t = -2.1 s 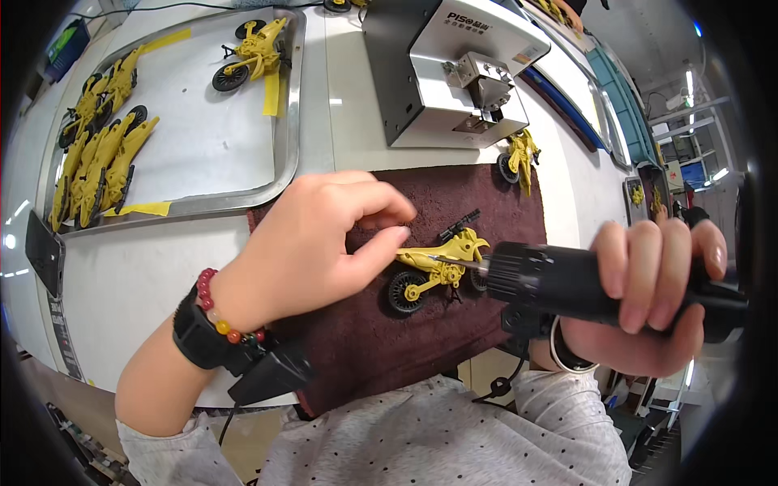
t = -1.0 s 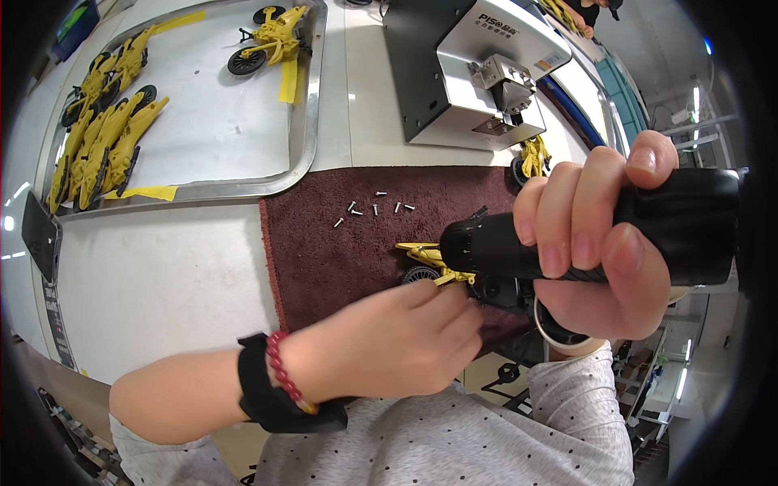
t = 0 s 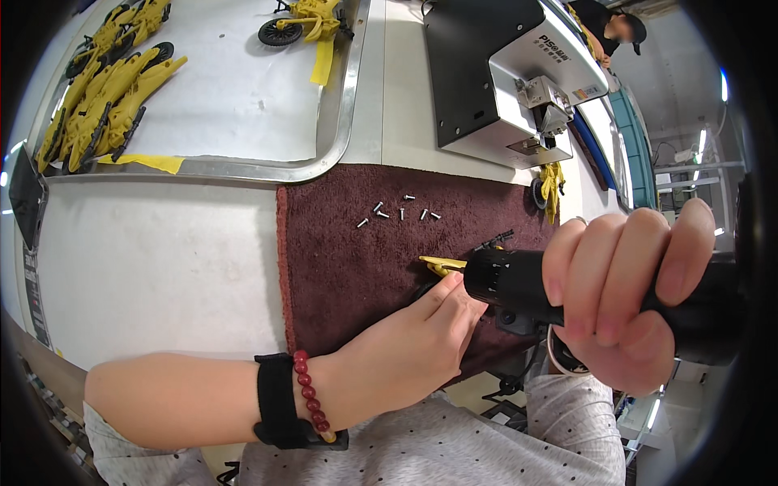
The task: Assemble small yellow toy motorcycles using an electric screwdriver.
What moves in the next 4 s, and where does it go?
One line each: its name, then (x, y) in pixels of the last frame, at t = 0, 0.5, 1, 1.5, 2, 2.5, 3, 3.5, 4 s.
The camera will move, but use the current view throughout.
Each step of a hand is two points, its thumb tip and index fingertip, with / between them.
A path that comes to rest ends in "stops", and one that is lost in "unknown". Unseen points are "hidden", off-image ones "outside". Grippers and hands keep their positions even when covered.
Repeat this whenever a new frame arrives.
black electric screwdriver: (596, 294) (599, 254) (654, 305) (612, 354) (596, 350) (596, 364) (596, 366) (617, 347) (640, 321)
yellow toy motorcycle: (457, 276) (458, 269) (474, 274) (454, 284) (172, 416) hidden hidden hidden hidden
yellow toy motorcycle: (100, 106) (100, 106) (100, 106) (100, 106) (100, 106) (100, 106) (309, 236) (429, 297) (455, 279)
left hand: (448, 363)/(444, 320) (458, 357)/(467, 302) (449, 343)/(475, 296) (416, 318)/(449, 266) (181, 439)/(158, 401) (101, 161)/(94, 77) (397, 224)/(431, 193) (387, 312)/(443, 274) (434, 316)/(482, 269)
right hand: (630, 340)/(674, 279) (649, 258)/(649, 192) (706, 324)/(715, 284) (649, 363)/(658, 334) (639, 358)/(645, 337) (632, 369)/(639, 348) (626, 372)/(633, 353) unknown

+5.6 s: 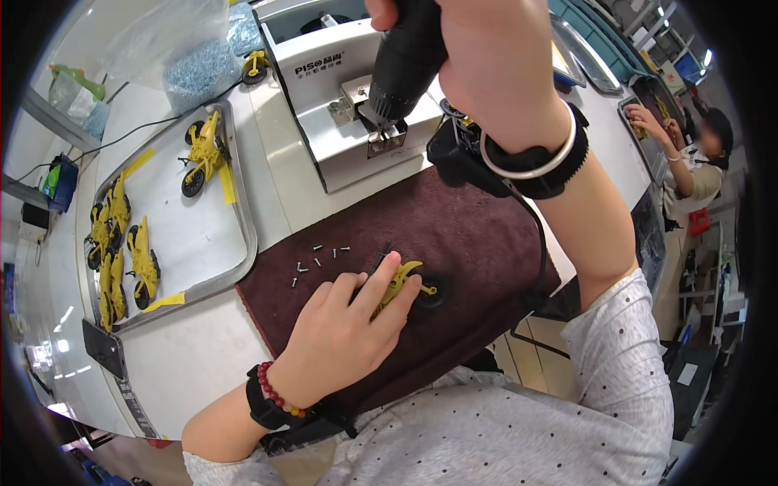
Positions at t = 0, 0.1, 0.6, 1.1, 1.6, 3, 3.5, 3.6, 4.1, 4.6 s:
black electric screwdriver: (411, 43) (431, 52) (526, 77) (504, 54) (488, 53) (531, 271) (513, 283) (513, 284) (525, 297) (597, 227)
right hand: outside outside outside outside outside (585, 311)/(605, 208) (545, 327)/(587, 257) (547, 319)/(588, 257) (566, 381)/(595, 286) (708, 279)/(736, 203)

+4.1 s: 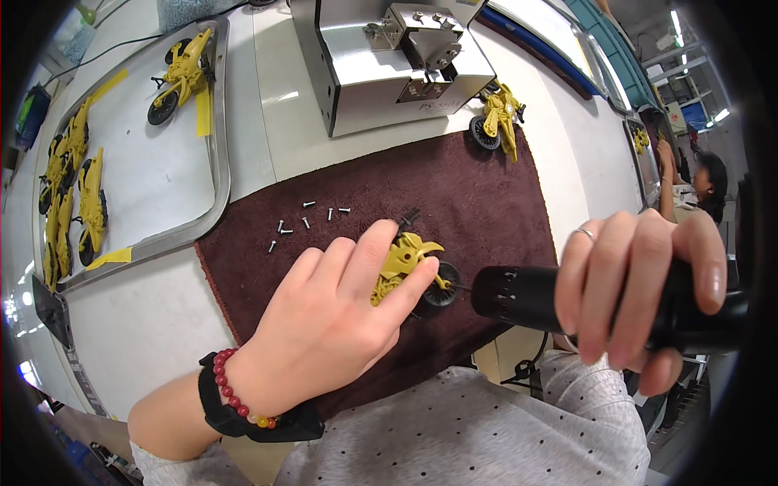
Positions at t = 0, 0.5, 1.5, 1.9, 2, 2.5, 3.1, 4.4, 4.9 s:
black electric screwdriver: (604, 307) (653, 240) (600, 3) (578, 7) (623, 100) (609, 201) (614, 235) (656, 245) (675, 168)
left hand: (378, 310)/(427, 264) (372, 307)/(431, 268) (368, 309)/(431, 271) (368, 308)/(433, 271) (370, 306)/(432, 270) (383, 304)/(436, 273) (402, 298)/(431, 272) (385, 309)/(428, 260) (391, 297)/(395, 241)

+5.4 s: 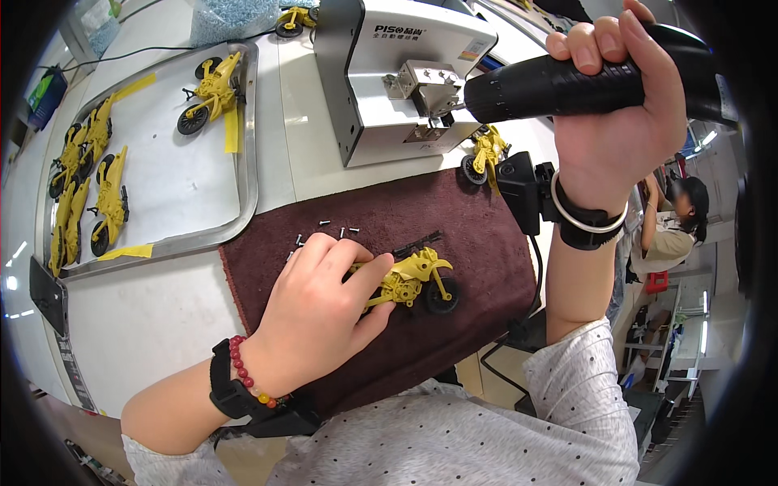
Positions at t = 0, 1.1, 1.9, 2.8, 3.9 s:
black electric screwdriver: (590, 85) (553, 47) (610, 131) (573, 75) (535, 297)
right hand: (662, 18)/outside outside (700, 131)/(694, 71) (608, 24)/outside (586, 339)/(620, 257)

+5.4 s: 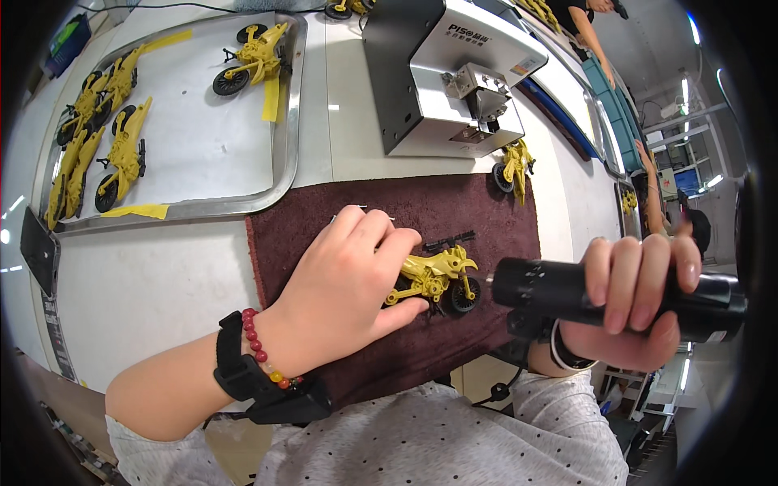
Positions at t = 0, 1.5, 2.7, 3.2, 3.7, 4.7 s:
black electric screwdriver: (614, 295) (657, 182) (657, 210) (656, 194) (640, 124) (638, 122)
yellow toy motorcycle: (425, 276) (443, 267) (434, 268) (410, 296) (398, 297) (398, 299)
left hand: (410, 296)/(412, 253) (432, 306)/(454, 244) (436, 342)/(466, 292) (412, 329)/(431, 283) (402, 310)/(420, 285) (407, 310)/(422, 287)
right hand: (667, 329)/(688, 277) (702, 177)/(703, 133) (696, 212)/(701, 172) (700, 193)/(703, 152) (693, 85)/(650, 46) (656, 90)/(644, 59)

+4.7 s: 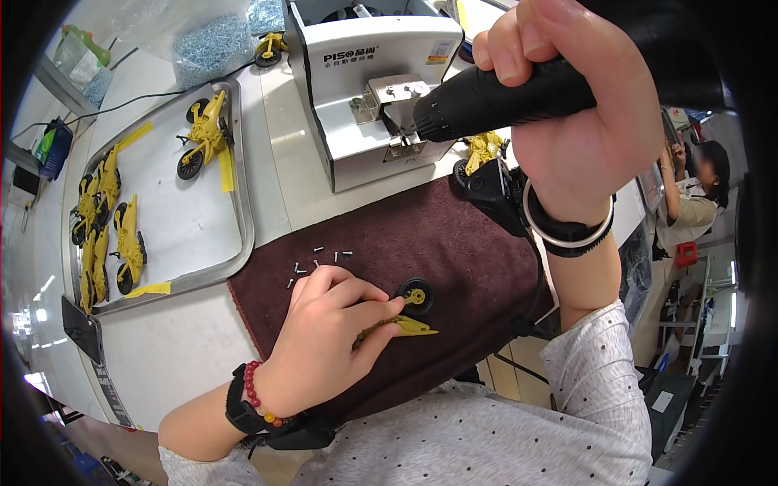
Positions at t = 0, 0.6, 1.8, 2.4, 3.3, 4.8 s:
black electric screwdriver: (553, 83) (580, 106) (593, 269) (597, 301) (540, 305) (500, 316)
left hand: (388, 330)/(398, 306) (388, 328)/(398, 304) (398, 315)/(395, 308) (409, 331)/(412, 303) (396, 341)/(411, 306) (398, 339)/(412, 303)

